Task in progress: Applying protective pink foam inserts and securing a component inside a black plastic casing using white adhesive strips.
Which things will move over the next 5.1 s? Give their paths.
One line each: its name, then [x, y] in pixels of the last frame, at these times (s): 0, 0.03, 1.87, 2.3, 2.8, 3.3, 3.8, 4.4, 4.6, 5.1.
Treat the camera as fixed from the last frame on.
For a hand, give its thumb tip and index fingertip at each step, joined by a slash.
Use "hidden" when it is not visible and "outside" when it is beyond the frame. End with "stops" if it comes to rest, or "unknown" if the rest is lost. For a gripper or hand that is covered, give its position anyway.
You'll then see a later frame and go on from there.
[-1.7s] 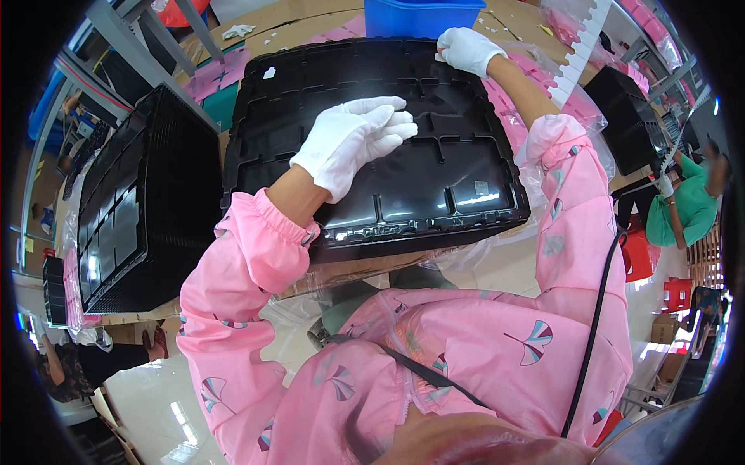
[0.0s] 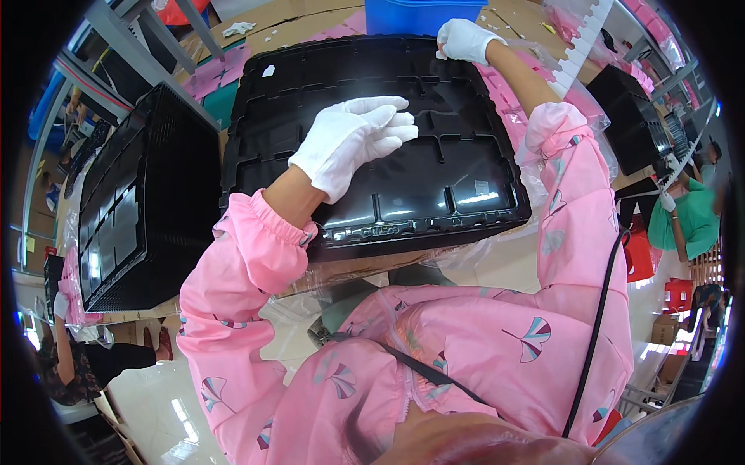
small white backing paper: [441, 55] [438, 54] [351, 8] hidden hidden hidden hidden hidden hidden hidden
small white backing paper: [268, 71] [268, 71] [268, 71] [268, 71] [268, 71] [268, 71] [264, 77] [255, 81] [251, 87] hidden
left hand: [389, 108]/[398, 105] [388, 107]/[397, 104] [289, 114]/[305, 109] [288, 116]/[304, 110] [293, 117]/[311, 111] [291, 116]/[310, 110] [294, 114]/[316, 109] [297, 113]/[319, 110] [296, 114]/[319, 110] [313, 72]/[330, 74]
right hand: [446, 49]/[444, 51] [445, 50]/[443, 51] [357, 11]/[355, 2] [445, 45]/[469, 28] [446, 32]/[460, 23] [291, 56]/[291, 52] [291, 62]/[293, 59] [284, 67]/[290, 64] [283, 68]/[287, 66] [330, 78]/[332, 75]

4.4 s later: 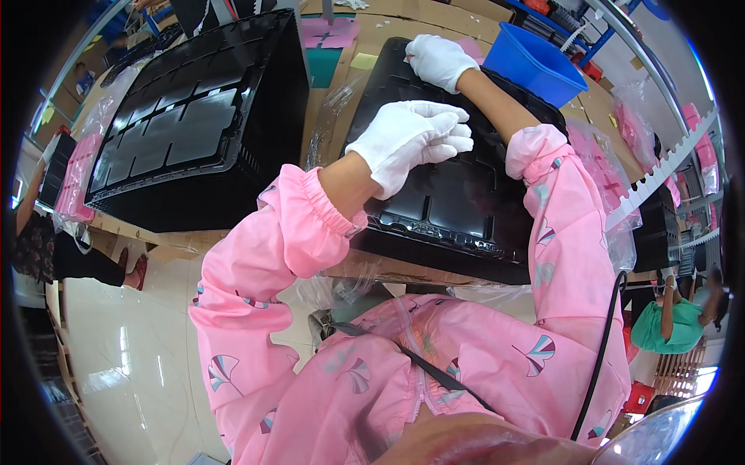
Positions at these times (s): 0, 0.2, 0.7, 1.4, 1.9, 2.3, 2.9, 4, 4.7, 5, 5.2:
pink slotted foam sheet: [596, 169] [596, 169] [596, 169] [596, 169] [596, 169] [589, 187] [618, 155] [566, 150] [575, 174] [570, 167] [560, 155]
pink slotted foam sheet: hidden hidden hidden hidden hidden [564, 180] [590, 134] [514, 115] [518, 106] [523, 78] [540, 79]
left hand: [456, 112]/[462, 118] [456, 112]/[461, 118] [477, 88]/[474, 94] [547, 15]/[517, 15] [539, 21]/[535, 22] [575, 78]/[564, 80] [604, 118]/[576, 102] [444, 74]/[436, 63] [478, 138]/[480, 81] [446, 146]/[475, 127] [434, 130]/[457, 126]
right hand: [412, 60]/[415, 60] [415, 61]/[416, 60] [478, 98]/[475, 95] [588, 154]/[586, 143] [560, 152]/[560, 151] [538, 156]/[539, 156] [630, 140]/[625, 135] [523, 153]/[529, 119] [523, 130]/[517, 126] [568, 103]/[567, 93] [598, 120]/[599, 109]

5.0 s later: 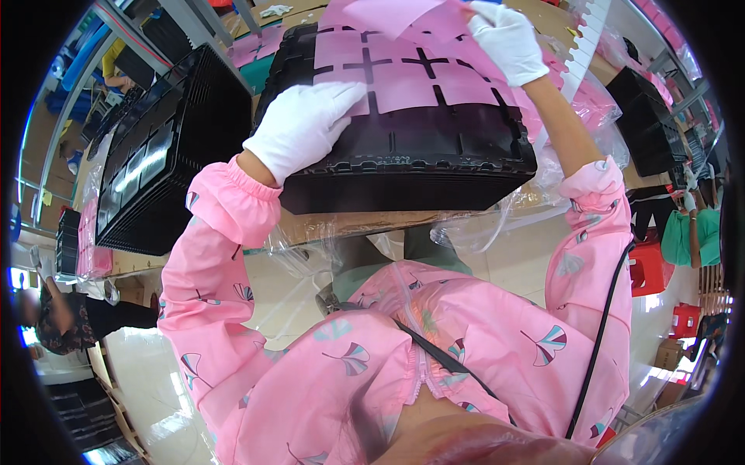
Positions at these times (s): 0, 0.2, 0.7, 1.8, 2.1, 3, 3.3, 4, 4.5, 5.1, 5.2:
pink slotted foam sheet: [413, 72] [415, 68] [427, 75] [419, 78] [414, 80] [396, 89] [386, 93] [379, 98] stops
pink slotted foam sheet: [407, 16] [442, 10] [565, 59] [534, 101] [534, 101] [524, 74] stops
left hand: [345, 119]/[363, 88] [332, 109]/[354, 95] [318, 115]/[346, 97] [301, 119]/[332, 102] [299, 121]/[332, 101] [274, 133]/[307, 111] [270, 146]/[302, 122] [264, 154]/[293, 131] [282, 158]/[294, 131] [327, 69]/[311, 58] [333, 66]/[313, 55]
right hand: [472, 17]/[468, 8] [529, 23]/[524, 11] [633, 70]/[631, 63] [547, 97]/[545, 94] [541, 90]/[544, 73] [507, 142]/[499, 115] [505, 145]/[490, 133] [499, 147]/[488, 143] [487, 153]/[475, 119] [426, 58]/[436, 57] [425, 55]/[437, 54]

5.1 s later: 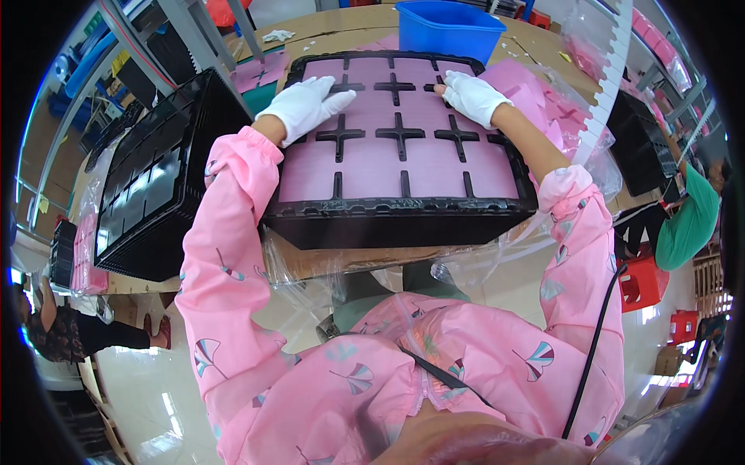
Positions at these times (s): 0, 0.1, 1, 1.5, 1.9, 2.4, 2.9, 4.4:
left hand: [346, 97]/[329, 84] [352, 94]/[330, 82] [363, 89]/[326, 75] [360, 91]/[318, 83] [328, 101]/[352, 85] [340, 235]/[312, 170] [338, 246]/[312, 170] [305, 131]/[297, 108]
right hand: [440, 90]/[448, 88] [438, 86]/[448, 84] [434, 81]/[459, 91] [442, 87]/[469, 88] [446, 98]/[461, 96] [488, 218]/[496, 187] [496, 210]/[503, 187] [465, 133]/[464, 119]

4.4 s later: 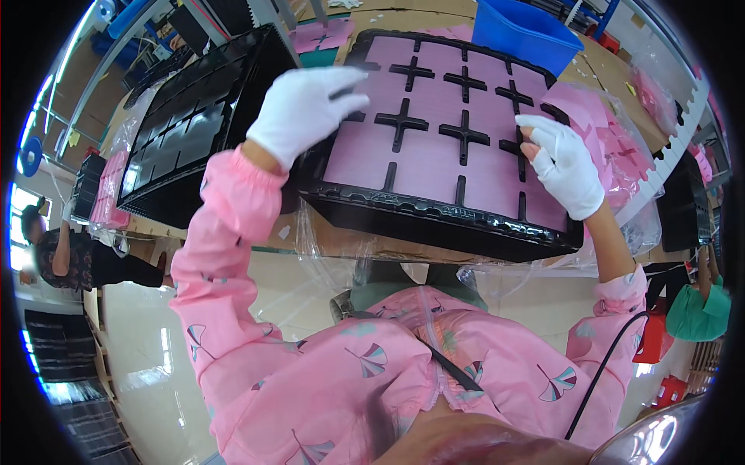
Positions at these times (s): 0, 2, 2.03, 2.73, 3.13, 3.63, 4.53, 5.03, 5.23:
black plastic tray: [448, 130] [448, 130] [448, 130] [448, 130] [448, 130] [448, 130] [461, 141] [467, 134] [467, 83]
pink slotted foam sheet: [448, 126] [448, 126] [448, 126] [448, 126] [448, 126] [448, 126] [456, 132] [456, 121] [411, 59]
left hand: [364, 106]/[360, 81] [380, 191]/[383, 130] [383, 207]/[380, 137] [375, 256]/[369, 161] [374, 252]/[366, 160] [386, 249]/[376, 157] [498, 233]/[519, 189] [492, 201]/[533, 181] [512, 107]/[543, 91]
right hand: [528, 148]/[528, 133] [548, 164]/[550, 139] [550, 183]/[553, 156] [552, 243]/[555, 222] [556, 241]/[557, 218] [550, 233]/[552, 215] [581, 218]/[580, 194] [605, 223]/[601, 195] [640, 236]/[645, 200]

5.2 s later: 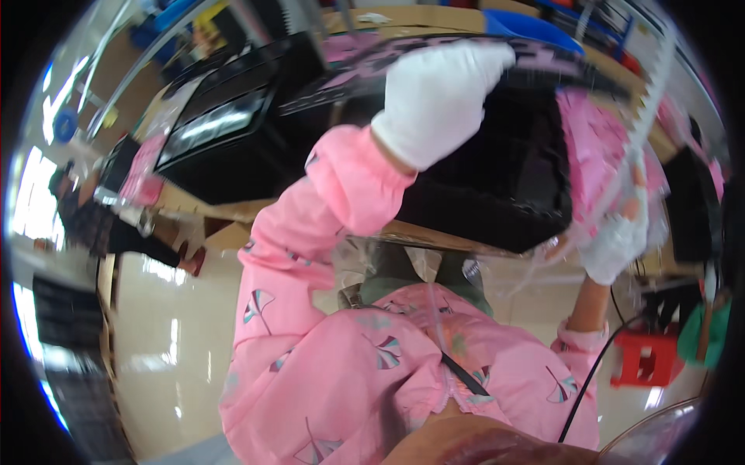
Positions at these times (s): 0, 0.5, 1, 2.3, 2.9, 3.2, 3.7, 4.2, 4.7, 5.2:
black plastic tray: [448, 67] [213, 82] [234, 100] [225, 116] stops
long white adhesive strip: [646, 110] [646, 110] [646, 110] [608, 137] [522, 136] [509, 168] [517, 168] [500, 158] [488, 165] [487, 162]
small white adhesive tab: hidden hidden hidden hidden hidden hidden [523, 159] [534, 151] [535, 181] [529, 183]
left hand: [477, 75]/[499, 57] [147, 128]/[154, 138] [168, 147]/[168, 162] [615, 124]/[605, 98] [547, 112]/[545, 117] [535, 139]/[524, 150] [534, 137]/[525, 156] [513, 118]/[509, 139] [508, 134]/[499, 146] [511, 137]/[502, 142]
right hand: [631, 198]/[634, 167] [574, 180]/[575, 154] [563, 178]/[562, 156] [574, 193]/[575, 183] [517, 208]/[536, 180] [522, 176]/[535, 156] [528, 162]/[534, 147] [543, 162]/[541, 149] [546, 172]/[541, 175] [534, 175]/[527, 161]

